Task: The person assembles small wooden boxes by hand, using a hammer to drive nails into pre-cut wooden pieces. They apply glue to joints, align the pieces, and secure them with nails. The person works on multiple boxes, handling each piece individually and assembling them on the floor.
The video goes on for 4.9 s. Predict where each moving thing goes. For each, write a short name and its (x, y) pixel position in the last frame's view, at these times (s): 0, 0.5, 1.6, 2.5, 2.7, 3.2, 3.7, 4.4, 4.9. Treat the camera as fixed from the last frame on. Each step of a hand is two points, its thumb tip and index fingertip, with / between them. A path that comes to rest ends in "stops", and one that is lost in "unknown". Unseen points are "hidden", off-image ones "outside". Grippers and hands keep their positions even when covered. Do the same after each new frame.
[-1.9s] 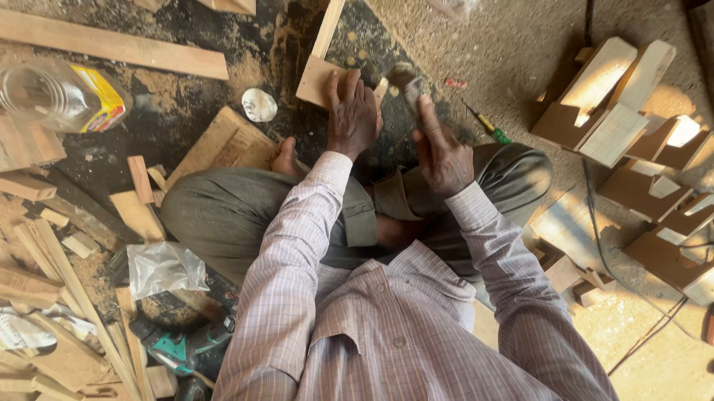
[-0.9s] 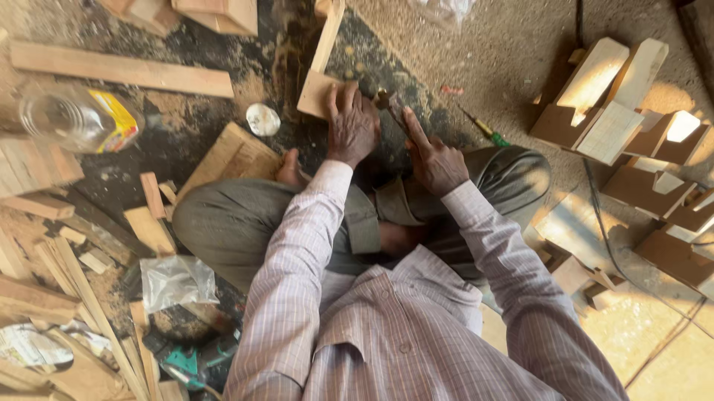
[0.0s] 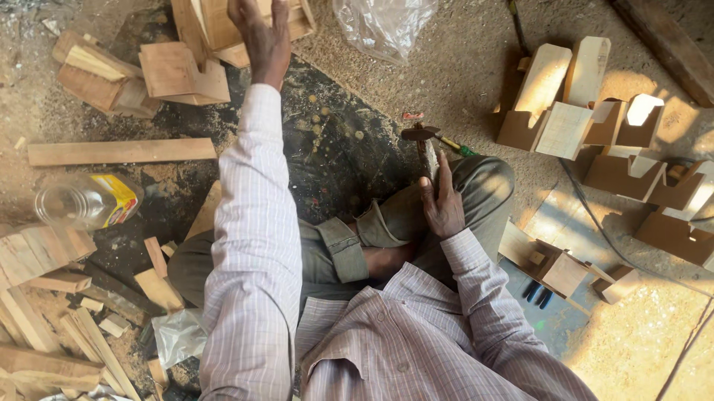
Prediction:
hammer: (426, 154) (410, 117) hidden (415, 124) stops
wooden box with long back: (254, 22) (288, 40) stops
notched wooden box with long back: (540, 106) (540, 106) (379, 142) (349, 161) stops
small pale square wood panel: (563, 130) (563, 130) (417, 139) (380, 157) stops
small plastic glue cup: (244, 174) (244, 174) (244, 174) (262, 155) (289, 209) (290, 239) (289, 238) (289, 229) (253, 137)
left hand: outside (314, 142)/(305, 131) (301, 174)/(279, 158) (275, 165)/(249, 139) (304, 209)/(277, 185) (319, 228)/(287, 215) (312, 227)/(291, 213) (318, 222)/(282, 204) (278, 138)/(240, 120)
right hand: (423, 180)/(446, 151) (412, 143)/(425, 111) (418, 170)/(440, 93) (370, 216)/(383, 169) (339, 243)/(330, 209) (323, 237)/(306, 226) (329, 239)/(306, 241) (331, 264)/(306, 253) (386, 225)/(385, 197)

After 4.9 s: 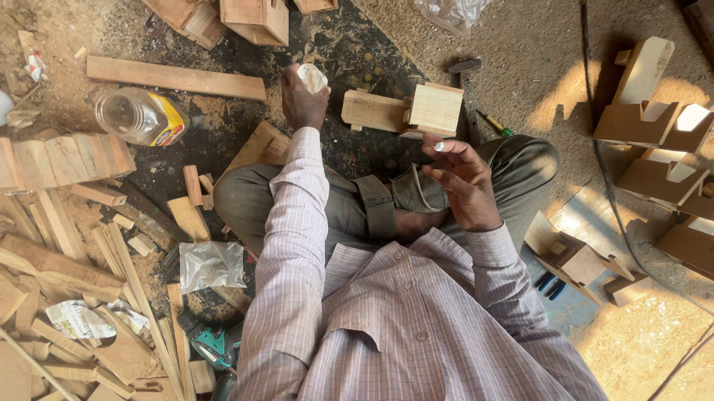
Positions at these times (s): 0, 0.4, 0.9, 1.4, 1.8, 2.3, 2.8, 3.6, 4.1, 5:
small pale square wood panel: (436, 109) (436, 109) (437, 110) (437, 111) (435, 111) (445, 106) (461, 117) (458, 129) (461, 133) (458, 141)
small plastic glue cup: (309, 79) (324, 95) (316, 93) stops
left hand: (329, 88)/(297, 62) (344, 95)/(324, 81) (431, 93)/(411, 108) (424, 88)/(413, 107) (434, 84)/(409, 103) (440, 92)/(422, 97) (428, 134)/(429, 111) (426, 145)/(428, 124) (423, 147)/(427, 126) (422, 153)/(425, 133)
right hand: (434, 173)/(439, 146) (448, 145)/(492, 117) (434, 133)/(474, 108) (431, 136)/(474, 108) (431, 134)/(473, 107) (432, 134)/(478, 109) (428, 162)/(464, 123) (443, 154)/(475, 116) (421, 180)/(458, 129) (442, 159)/(460, 125)

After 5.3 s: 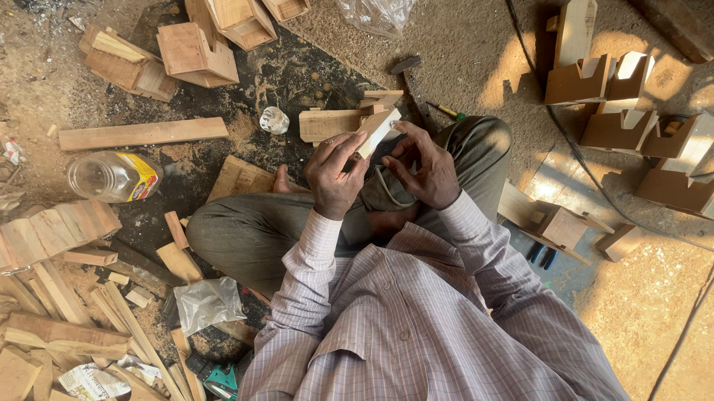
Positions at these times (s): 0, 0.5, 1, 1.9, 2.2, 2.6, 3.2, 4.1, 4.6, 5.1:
small pale square wood panel: (376, 131) (374, 135) (238, 144) (222, 148) (223, 147) (219, 147) (226, 150) (264, 151) stops
left hand: (368, 150)/(361, 132) (364, 153)/(355, 135) (233, 160)/(223, 153) (217, 163)/(209, 157) (218, 163)/(212, 159) (210, 161)/(205, 156) (212, 159)/(212, 151) (246, 165)/(252, 156) (250, 166)/(254, 160) (252, 168)/(257, 161)
right hand: (387, 156)/(401, 118) (399, 140)/(417, 99) (335, 157)/(334, 124) (292, 130)/(279, 116) (298, 135)/(280, 120) (282, 132)/(280, 110) (278, 132)/(274, 114) (287, 176)/(262, 131) (289, 173)/(262, 125) (289, 168)/(266, 124)

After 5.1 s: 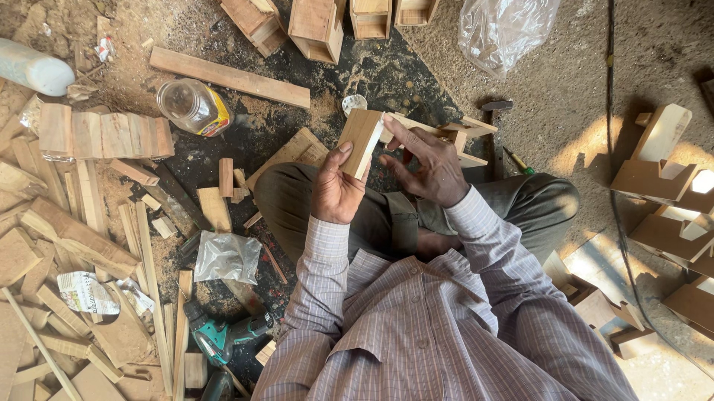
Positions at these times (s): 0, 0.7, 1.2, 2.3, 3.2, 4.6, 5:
small pale square wood panel: (359, 143) (358, 140) (360, 139) (381, 145) (454, 146) stops
left hand: (338, 152)/(344, 147) (336, 148)/(344, 142) (341, 146)/(346, 140) (370, 151)/(368, 142) (450, 132)/(442, 142) (453, 157)/(444, 139) (451, 156)/(442, 139)
right hand: (382, 165)/(387, 118) (384, 180)/(369, 157) (373, 188)/(370, 155) (411, 174)/(414, 148) (481, 173)/(513, 155) (475, 169)/(510, 152) (475, 168)/(508, 151)

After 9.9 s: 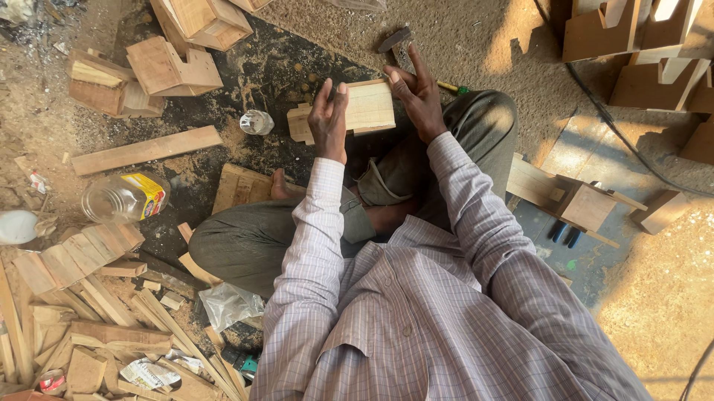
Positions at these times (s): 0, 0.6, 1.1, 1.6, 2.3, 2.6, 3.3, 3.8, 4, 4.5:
notched wooden box with long back: (346, 115) (347, 114) (346, 114) (348, 116) (327, 94) (328, 90) (319, 97) stops
small pale square wood panel: (368, 106) (370, 107) (370, 106) (369, 113) (353, 129) (358, 126) hidden hidden hidden hidden
small plastic glue cup: (257, 123) (257, 123) (257, 123) (257, 123) (257, 123) (257, 123) (259, 103) (301, 154) (306, 160) (299, 146)
left hand: (344, 88)/(330, 81) (355, 79)/(355, 81) (354, 77)/(356, 81) (331, 79)/(345, 84) (335, 89)/(334, 88) (294, 114)/(271, 105) (267, 107)/(231, 88) (325, 166)/(280, 140) (333, 177)/(290, 147) (312, 151)/(272, 136)
right hand: (393, 77)/(414, 45) (387, 78)/(400, 47) (389, 76)/(386, 56) (390, 75)/(387, 61) (363, 103)/(367, 50) (369, 109)/(380, 51) (360, 120)/(365, 82) (315, 180)/(309, 159) (321, 187)/(319, 168) (329, 190)/(335, 164)

